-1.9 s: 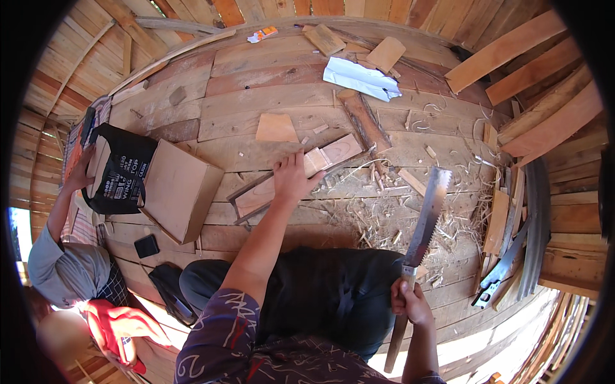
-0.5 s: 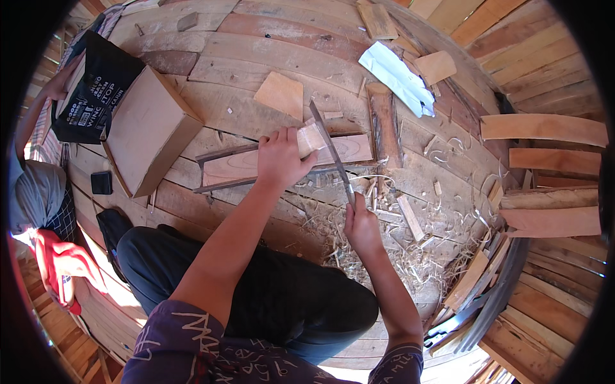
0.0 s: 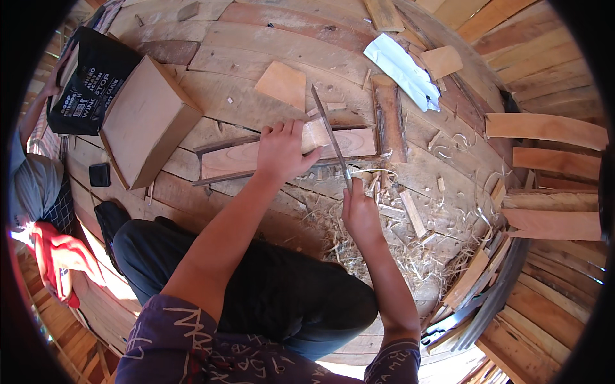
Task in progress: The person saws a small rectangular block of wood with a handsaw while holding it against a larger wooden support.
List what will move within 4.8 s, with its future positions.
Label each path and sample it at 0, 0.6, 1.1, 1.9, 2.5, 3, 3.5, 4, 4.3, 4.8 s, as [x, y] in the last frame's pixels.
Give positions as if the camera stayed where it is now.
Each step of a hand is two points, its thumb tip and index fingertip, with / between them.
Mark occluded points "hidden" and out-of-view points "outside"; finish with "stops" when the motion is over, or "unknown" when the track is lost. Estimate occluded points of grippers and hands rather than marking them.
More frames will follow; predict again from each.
long-handled handsaw: [337, 149] [341, 159] [346, 160] [340, 143] [348, 167] [340, 138] [342, 138] [345, 138] [361, 169] [342, 133]
right hand: [346, 193]/[353, 183] [352, 210]/[359, 201] [355, 209]/[361, 200] [344, 186]/[351, 180] [358, 215]/[365, 206] [347, 184]/[354, 175] [353, 185]/[358, 171] [354, 186]/[361, 173] [370, 220]/[375, 207] [352, 178]/[358, 169]

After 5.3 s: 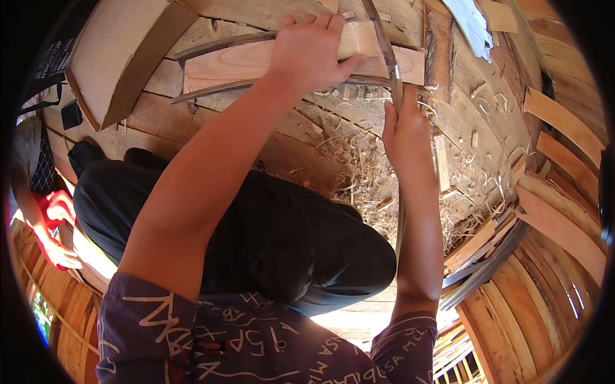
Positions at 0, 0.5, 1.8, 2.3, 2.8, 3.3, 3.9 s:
long-handled handsaw: [386, 48] [389, 49] [392, 69] [399, 91] [405, 105] [399, 102] [385, 52]
right hand: [389, 105]/[398, 94] [393, 114]/[403, 101] [390, 132]/[399, 123] [401, 158]/[409, 149] [403, 170]/[410, 159] [396, 163]/[405, 153] [385, 123]/[393, 110]

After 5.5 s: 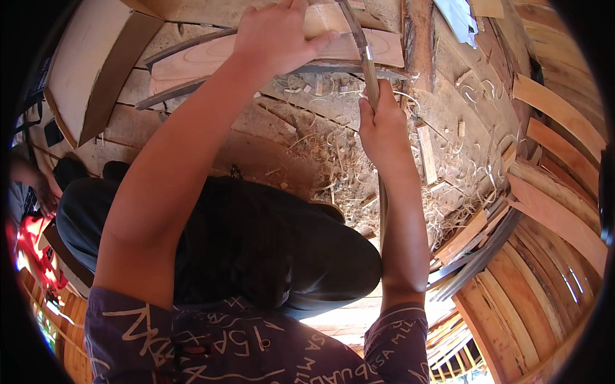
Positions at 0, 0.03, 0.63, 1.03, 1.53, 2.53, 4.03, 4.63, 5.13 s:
long-handled handsaw: [358, 34] [356, 36] [365, 45] [377, 83] [358, 35] [370, 58] [361, 40] [380, 80] [364, 58]
small rectangular wood block: [323, 21] [321, 23] [331, 35] [325, 25] [321, 21] [320, 21] [324, 26] stops
left hand: [332, 37]/[299, 11] [330, 38]/[297, 12] [332, 48]/[313, 13] [333, 41]/[301, 13] [335, 36]/[299, 12] [333, 38]/[301, 13] [331, 43]/[303, 15] [331, 40]/[303, 9] [332, 45]/[307, 15]
right hand: [363, 100]/[372, 88] [367, 112]/[375, 100] [371, 124]/[379, 107] [377, 150]/[383, 138] [371, 113]/[377, 101] [382, 135]/[383, 124] [373, 122]/[377, 106] [383, 151]/[387, 137] [372, 135]/[375, 121]

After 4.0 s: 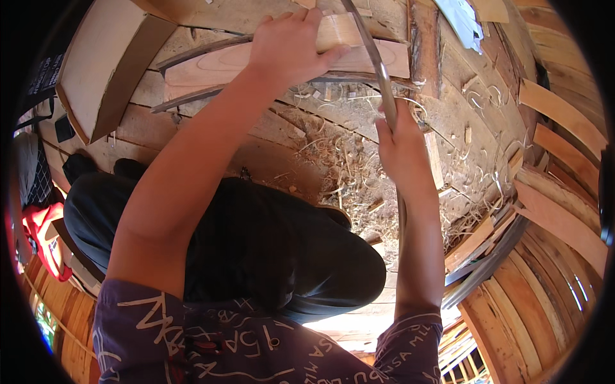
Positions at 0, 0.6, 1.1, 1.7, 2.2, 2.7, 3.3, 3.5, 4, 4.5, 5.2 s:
long-handled handsaw: [371, 48] [389, 88] [374, 66] [362, 66] [369, 87] [363, 58] [374, 92] [382, 112] [346, 169] [453, 243] [354, 159]
small rectangular wood block: [335, 34] [337, 35] [334, 35] [323, 33] [323, 30] [329, 43] [326, 30] [339, 40] [271, 55] [192, 15] [40, 236]
left hand: [342, 50]/[315, 22] [342, 47]/[315, 16] [343, 53]/[319, 22] [334, 49]/[304, 25] [331, 47]/[303, 22] [336, 59]/[313, 28] [336, 53]/[308, 24] [343, 58]/[318, 21] [252, 110]/[251, 49] [164, 83]/[181, 27] [52, 298]/[118, 270]
right hand: [382, 128]/[386, 113] [391, 157]/[396, 144] [381, 141]/[384, 128] [370, 145]/[377, 134] [375, 161]/[381, 146] [373, 143]/[376, 131] [379, 178]/[384, 169] [391, 205]/[395, 196] [363, 270]/[376, 265] [376, 280]/[372, 284] [357, 249]/[364, 256]

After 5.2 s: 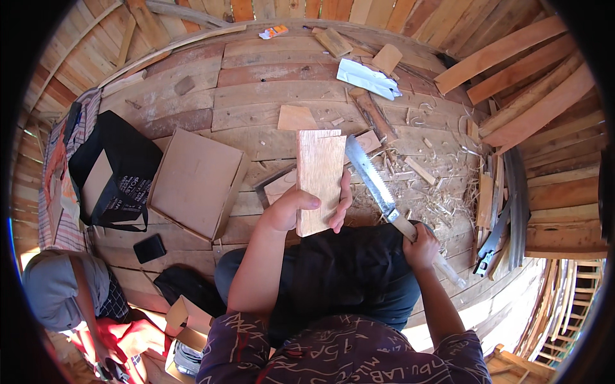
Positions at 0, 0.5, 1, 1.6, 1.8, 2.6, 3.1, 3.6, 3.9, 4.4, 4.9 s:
long-handled handsaw: [378, 190] [377, 190] [379, 194] [415, 175] [440, 185] [394, 188] [400, 189] [397, 194] [399, 191] [393, 189] [371, 180]
small rectangular wood block: [320, 180] [335, 183] [345, 165] [343, 167] [348, 174] [359, 194] [357, 197] [359, 206] [365, 209] [364, 205] [349, 191]
left hand: [315, 207]/[344, 186] [339, 212]/[348, 188] [352, 193]/[325, 161] [337, 182]/[327, 163] [341, 194]/[330, 161] [355, 212]/[352, 181] [353, 214]/[354, 179] [353, 224]/[362, 184] [359, 228]/[364, 192] [357, 224]/[362, 189] [348, 207]/[345, 186]
right hand: [409, 233]/[415, 233] [408, 233]/[413, 233] [408, 233]/[413, 232] [417, 230]/[427, 224] [426, 236]/[433, 225] [414, 239]/[419, 224] [414, 240]/[419, 226] [415, 240]/[420, 227] [416, 235]/[422, 223] [409, 234]/[414, 226] [406, 238]/[407, 226]

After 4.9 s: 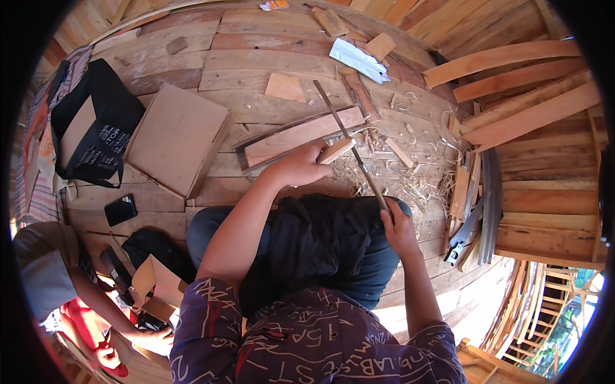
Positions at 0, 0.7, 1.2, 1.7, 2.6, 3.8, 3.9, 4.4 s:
long-handled handsaw: [354, 150] [316, 137] [308, 137] [305, 134] stops
small rectangular wood block: [334, 152] [297, 140] [292, 144] stops
left hand: [330, 172]/[328, 153] [293, 159]/[277, 137] [253, 174]/[248, 142] [271, 176]/[257, 140] [256, 173]/[251, 140] [251, 159]/[248, 138] stops
right hand: [384, 210]/[385, 199] [356, 167]/[360, 165] [347, 167]/[352, 165] stops

